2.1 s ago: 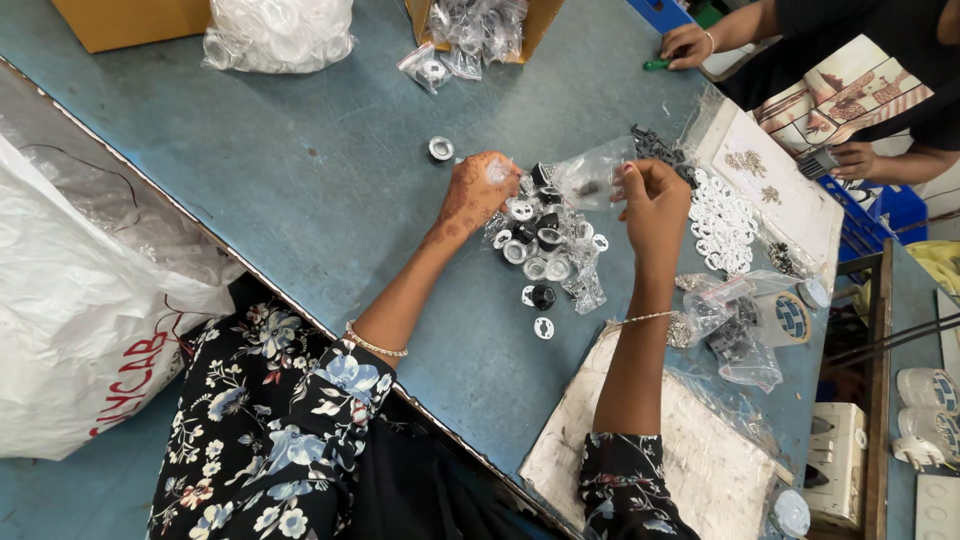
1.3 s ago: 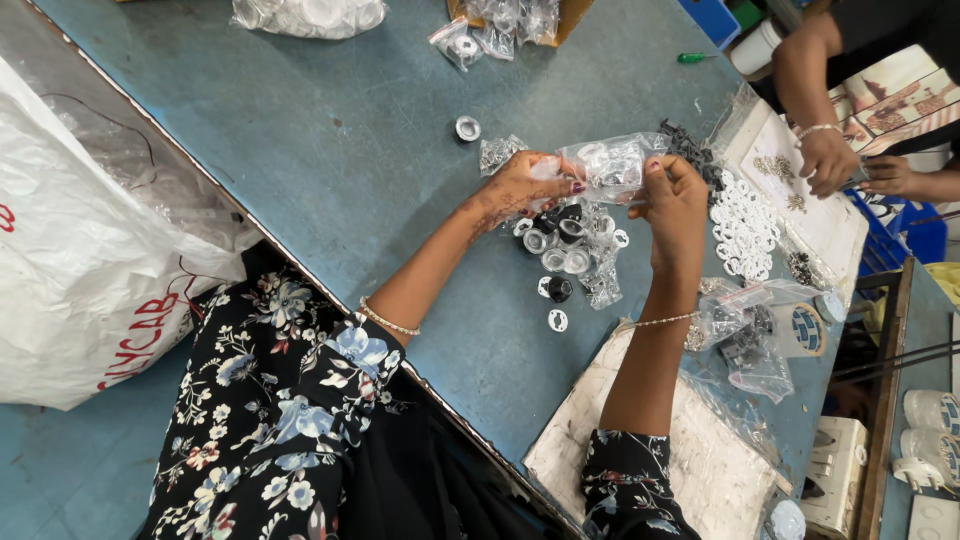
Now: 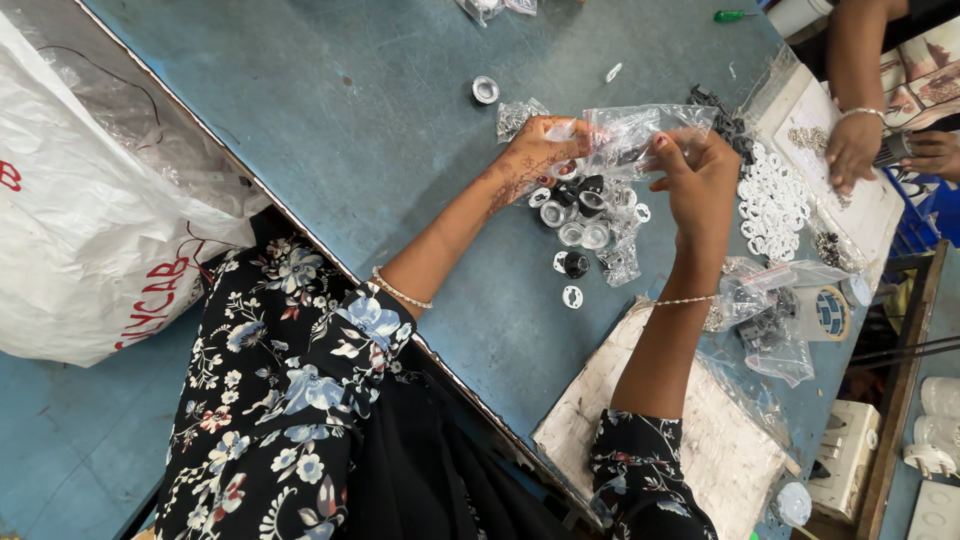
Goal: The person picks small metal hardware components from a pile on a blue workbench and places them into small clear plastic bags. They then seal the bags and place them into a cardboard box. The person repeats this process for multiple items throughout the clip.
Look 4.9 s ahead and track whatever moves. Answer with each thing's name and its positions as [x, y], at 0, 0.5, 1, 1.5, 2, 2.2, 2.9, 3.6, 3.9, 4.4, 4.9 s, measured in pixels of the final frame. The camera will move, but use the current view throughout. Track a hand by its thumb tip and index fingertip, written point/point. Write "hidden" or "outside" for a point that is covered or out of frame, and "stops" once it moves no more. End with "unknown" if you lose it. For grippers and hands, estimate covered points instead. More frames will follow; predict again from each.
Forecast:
clear zip bag of hardware: [642, 135] [642, 143] [694, 168] [508, 117] hidden hidden hidden hidden hidden hidden hidden
crumpled wad of empty plastic bags: [559, 132] [562, 140] [556, 149] [505, 118] [473, 88] [460, 74] [446, 62] [477, 59] [502, 59] [576, 165] [568, 161]
small zip bag of hardware: [478, 9] [478, 9] [478, 9] [478, 9] [478, 9] [478, 9] [513, 40] [583, 175] [577, 117] [622, 207] [607, 199]
left hand: [594, 144]/[595, 141] [598, 153]/[599, 154] [578, 155]/[563, 143] [511, 54]/[535, 69] [485, 52]/[504, 53] [441, 24]/[459, 42] outside/[458, 35] [505, 3]/[500, 24] [552, 27]/[550, 29] [601, 197]/[600, 179] [584, 195]/[589, 194]
right hand: [660, 136]/[661, 138] [660, 143]/[660, 147] [725, 155]/[728, 167] [499, 141]/[508, 82] [487, 145]/[472, 96] [493, 50]/[483, 58] [497, 47]/[507, 32] [577, 190]/[585, 179] [595, 130]/[601, 121] [649, 205]/[632, 196] [634, 192]/[627, 188]

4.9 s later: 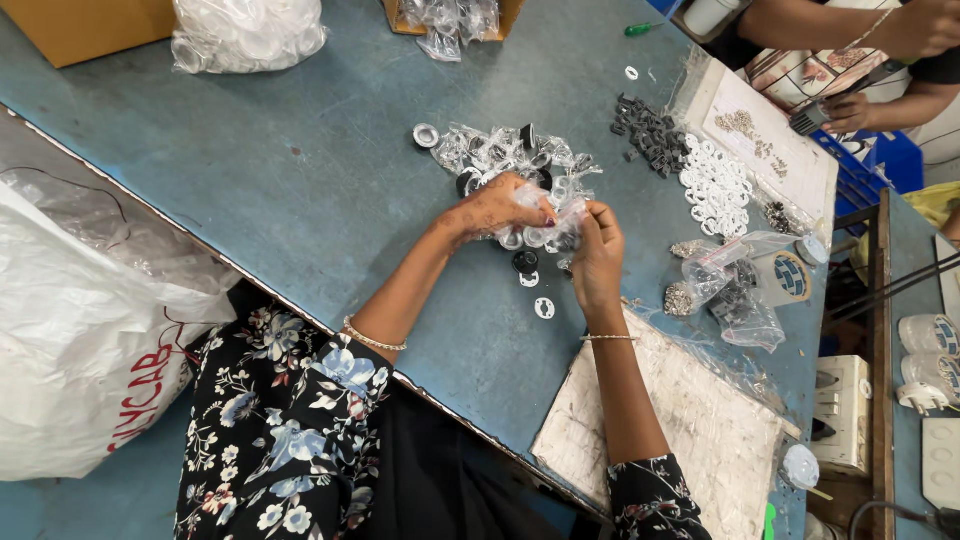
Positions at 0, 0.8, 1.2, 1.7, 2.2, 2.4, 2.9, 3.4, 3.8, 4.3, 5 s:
crumpled wad of empty plastic bags: [526, 197] [530, 195] [537, 201] [540, 205] [534, 205] [535, 203] [512, 166] [537, 212] [534, 215] [536, 208] [549, 212]
small zip bag of hardware: [567, 222] [560, 209] [558, 203] [565, 201] [567, 201] [567, 199] [581, 210] [571, 201] [564, 214] [555, 229] [569, 222]
left hand: [546, 222]/[551, 220] [544, 219]/[548, 217] [554, 217]/[540, 220] [559, 216]/[554, 207] [551, 220]/[545, 212] [550, 219]/[545, 212] [533, 178]/[522, 174] [564, 236]/[550, 222] [564, 227]/[559, 203] [554, 225]/[550, 218] [566, 231]/[559, 209]
right hand: [588, 212]/[582, 210] [573, 215]/[559, 215] [568, 214]/[558, 218] [569, 217]/[563, 226] [555, 223]/[553, 229] [553, 224]/[553, 229] [592, 218]/[594, 227] [569, 221]/[561, 225] [562, 227]/[555, 231] [561, 232]/[557, 234] [570, 229]/[568, 242]

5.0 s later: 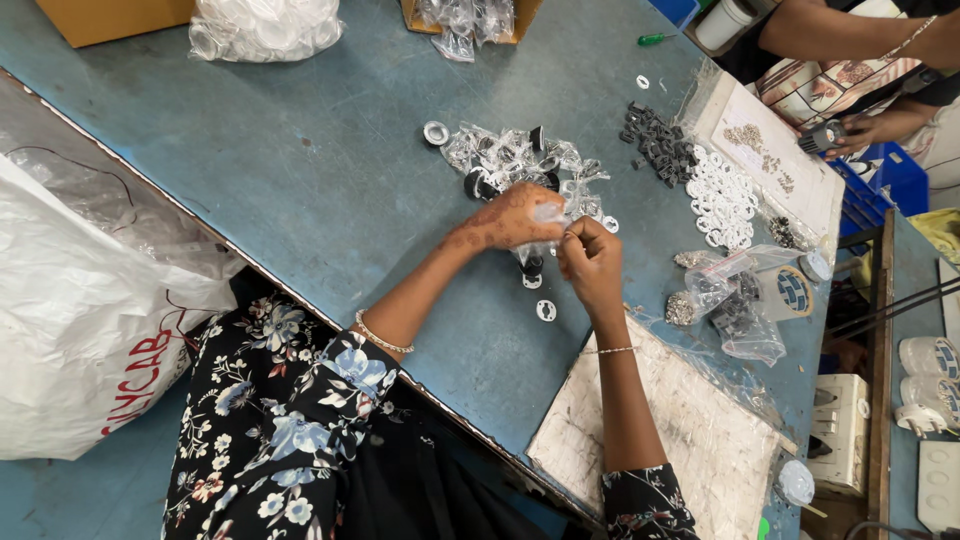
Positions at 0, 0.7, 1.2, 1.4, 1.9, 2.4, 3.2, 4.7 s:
crumpled wad of empty plastic bags: [547, 213] [547, 217] [552, 204] [539, 186] [536, 194] [517, 180] [534, 193] [526, 181]
small zip bag of hardware: [567, 225] [567, 224] [574, 221] [573, 204] [579, 211] [600, 215] [578, 217] [578, 207]
left hand: [564, 233]/[558, 211] [562, 236]/[546, 218] [560, 215]/[562, 192] [558, 197]/[562, 194] [561, 211]/[558, 198] [532, 184]/[519, 176] [562, 213]/[553, 201] [559, 183]/[553, 175]
right hand: [568, 231]/[566, 245] [566, 229]/[567, 236] [586, 221]/[584, 228] [607, 216]/[583, 216] [600, 220]/[595, 220] [626, 218]/[620, 221] [601, 219]/[596, 213] [611, 221]/[606, 211]

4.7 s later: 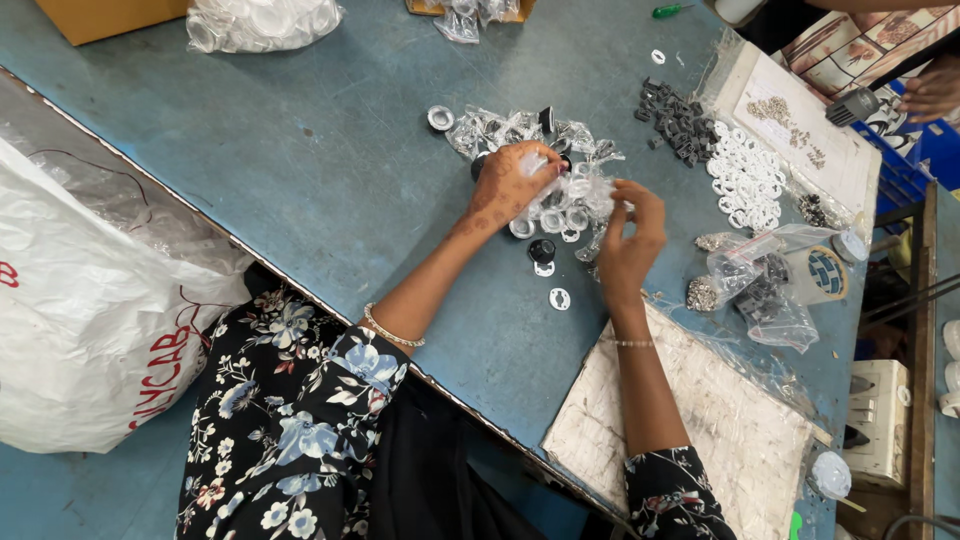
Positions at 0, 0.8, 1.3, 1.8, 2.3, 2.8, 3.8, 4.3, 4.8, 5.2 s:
crumpled wad of empty plastic bags: [533, 164] [563, 174] [318, 65] hidden hidden hidden hidden hidden hidden hidden
left hand: [567, 164]/[561, 157] [584, 155]/[600, 148] outside outside outside outside outside outside unknown
right hand: [623, 203]/[618, 193] [548, 220]/[550, 182] [432, 235]/[428, 226] [412, 249]/[409, 240] [412, 249]/[410, 241] [412, 250]/[410, 244] [414, 266]/[412, 261] [403, 264]/[402, 257] [392, 266]/[392, 259] [385, 276]/[388, 264]

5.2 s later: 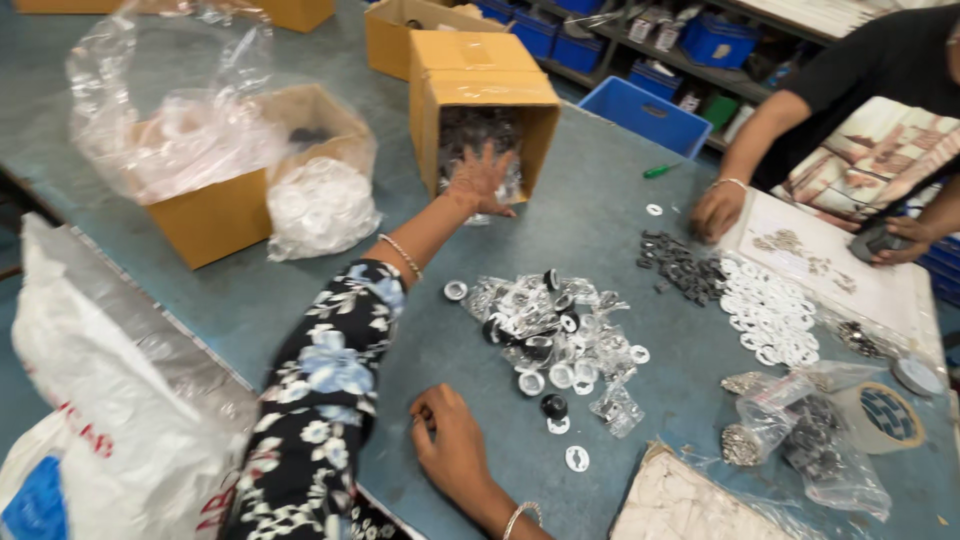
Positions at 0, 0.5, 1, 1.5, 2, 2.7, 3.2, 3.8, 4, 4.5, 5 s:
bunch of filled zip bags: [483, 183] [476, 184] [473, 190] [467, 197] [436, 198] [391, 298] [380, 304] stops
small zip bag of round fittings: hidden hidden hidden hidden hidden hidden hidden [407, 317] [450, 341] [435, 334] [443, 340]
left hand: [521, 223]/[519, 144] [514, 216]/[509, 152] [514, 210]/[505, 163] [511, 197]/[511, 152] [467, 188]/[463, 150] [406, 306]/[423, 256] [377, 365]/[376, 343] [408, 339]/[408, 336] [454, 339]/[455, 340] [446, 349]/[446, 343] [456, 355]/[458, 354]
right hand: [418, 422]/[420, 410] [409, 436]/[416, 410] [411, 434]/[417, 422] [409, 423]/[416, 411] [411, 410]/[411, 402] [414, 407]/[414, 399] [418, 403]/[417, 394] [450, 353]/[449, 349] [466, 343]/[461, 334] [467, 351]/[456, 338] [467, 348]/[465, 351]

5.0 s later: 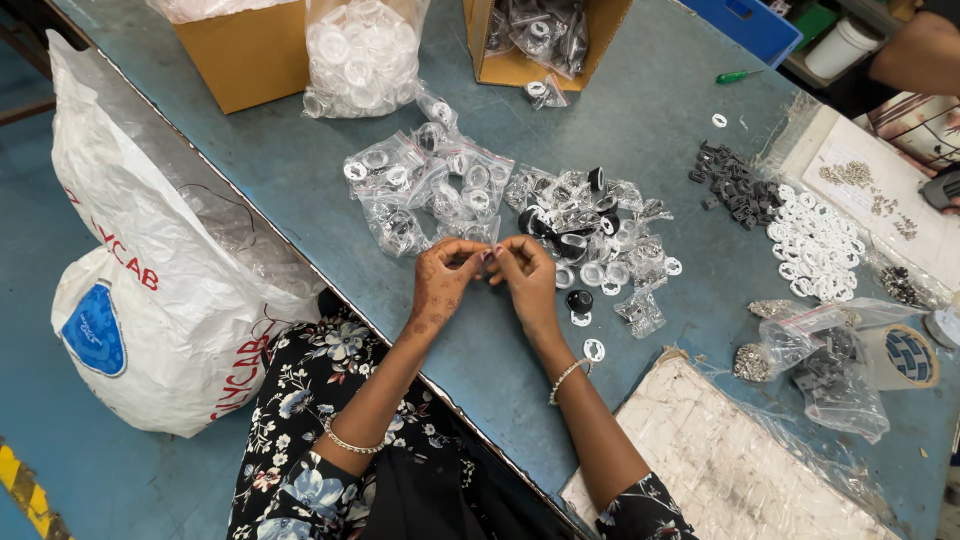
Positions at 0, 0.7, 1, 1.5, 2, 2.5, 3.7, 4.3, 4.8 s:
small zip bag of round fittings: [474, 237] [472, 244] [479, 254] [479, 244] [475, 247] [479, 243] [655, 229] [685, 236] [655, 251]
left hand: [486, 253]/[487, 253] [490, 267]/[483, 267] [487, 260]/[483, 260] [481, 261]/[476, 257] [453, 244]/[446, 245] [455, 244]/[454, 246] [562, 198]/[564, 180] [516, 178]/[511, 168] [502, 175]/[493, 160]
right hand: [498, 248]/[495, 251] [499, 252]/[494, 258] [502, 253]/[492, 263] [491, 257]/[480, 270] [477, 270]/[481, 282] [503, 259]/[503, 264] [702, 215]/[699, 215] [746, 217]/[762, 217] [702, 228]/[705, 216]

